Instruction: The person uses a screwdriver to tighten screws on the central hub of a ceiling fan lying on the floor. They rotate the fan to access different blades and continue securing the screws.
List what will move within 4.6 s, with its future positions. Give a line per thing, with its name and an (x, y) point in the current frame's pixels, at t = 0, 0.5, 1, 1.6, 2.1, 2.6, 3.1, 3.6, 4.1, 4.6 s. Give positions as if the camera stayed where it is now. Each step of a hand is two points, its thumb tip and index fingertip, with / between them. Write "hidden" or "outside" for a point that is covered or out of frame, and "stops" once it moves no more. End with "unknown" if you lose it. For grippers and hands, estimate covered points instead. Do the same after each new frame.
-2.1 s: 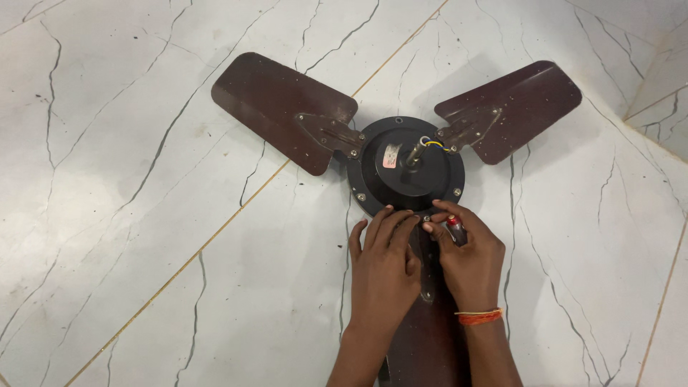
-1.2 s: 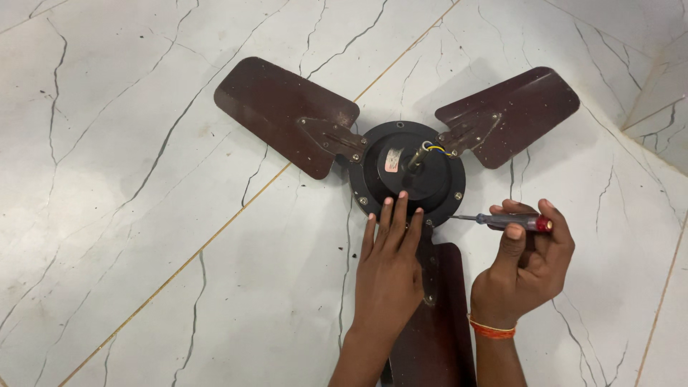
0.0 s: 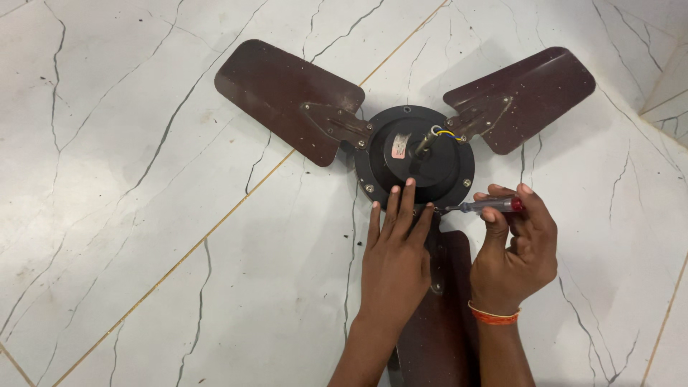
right hand: (489, 204)/(520, 190) (482, 204)/(512, 189) (480, 208)/(515, 187) (482, 205)/(517, 187) (488, 208)/(513, 186) (480, 207)/(509, 201) (494, 208)/(518, 195) (492, 210)/(519, 198) (487, 208)/(508, 196) (491, 207)/(509, 192)

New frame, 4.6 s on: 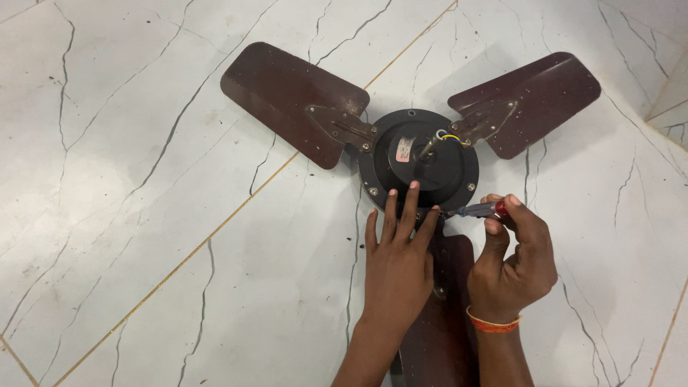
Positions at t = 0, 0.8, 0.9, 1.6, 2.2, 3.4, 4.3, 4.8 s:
right hand: (493, 209)/(511, 195) (492, 208)/(512, 199) (496, 207)/(512, 198) (488, 207)/(509, 197) (491, 208)/(508, 197) (491, 207)/(508, 198) (494, 207)/(517, 197) (453, 209)/(457, 196)

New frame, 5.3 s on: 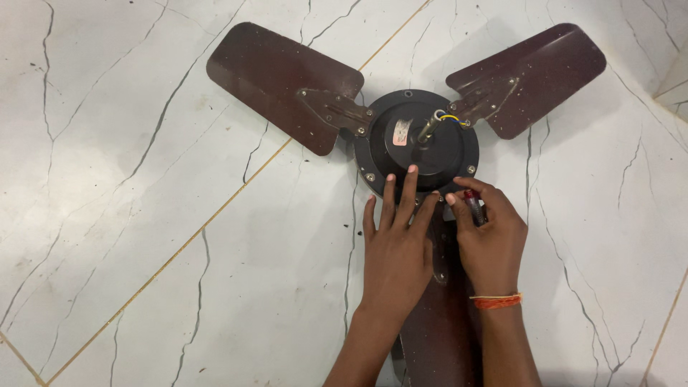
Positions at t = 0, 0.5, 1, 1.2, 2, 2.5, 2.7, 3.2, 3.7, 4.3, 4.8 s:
right hand: (451, 197)/(457, 181) (445, 200)/(454, 181) (444, 200)/(452, 181) (446, 200)/(453, 181) (445, 202)/(452, 182) (439, 205)/(451, 184) (447, 202)/(454, 181) stops

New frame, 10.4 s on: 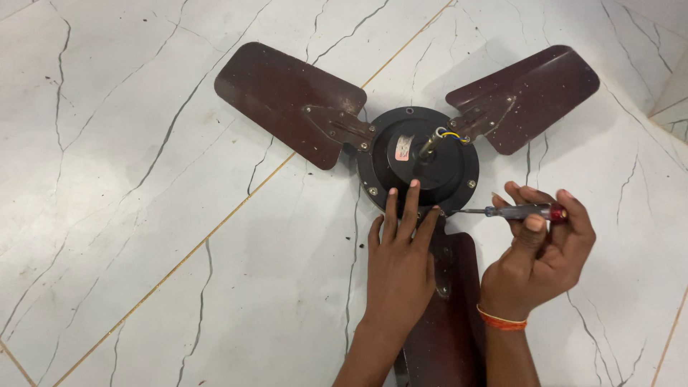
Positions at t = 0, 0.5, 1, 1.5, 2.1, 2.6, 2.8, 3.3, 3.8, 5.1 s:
screwdriver with clear handle and red cap: (511, 212) (497, 209) (486, 205) (487, 209) (485, 209) (485, 208) (484, 209) (485, 210) (483, 213) (488, 200)
right hand: (540, 211)/(560, 197) (514, 206)/(545, 196) (497, 206)/(520, 193) (502, 208)/(525, 201) (490, 207)/(522, 204) (495, 207)/(522, 204) (489, 209)/(519, 209) (504, 212)/(523, 209) (489, 208)/(519, 207) (511, 206)/(521, 186)

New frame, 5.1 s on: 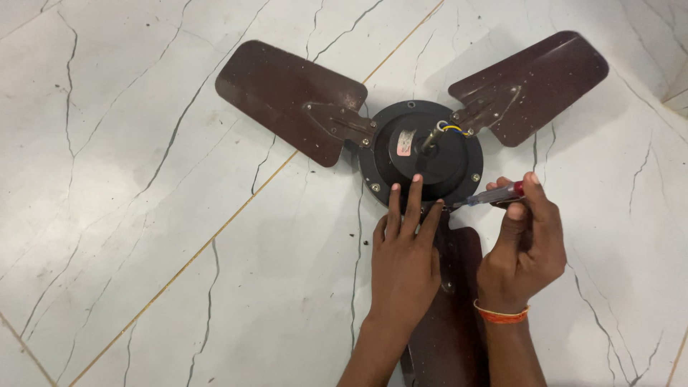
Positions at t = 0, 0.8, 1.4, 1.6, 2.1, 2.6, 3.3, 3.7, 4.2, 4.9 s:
screwdriver with clear handle and red cap: (490, 196) (474, 205) (472, 206) (471, 205) (475, 204) (477, 202) (495, 204) (491, 201) (494, 196) (497, 192)
right hand: (513, 202)/(524, 181) (475, 200)/(504, 198) (491, 198)/(497, 197) (483, 200)/(498, 201) (490, 201)/(500, 195) (485, 198)/(503, 197) (501, 198)/(534, 197) (491, 199)/(525, 199) (500, 199)/(529, 192) (496, 194)/(527, 188)

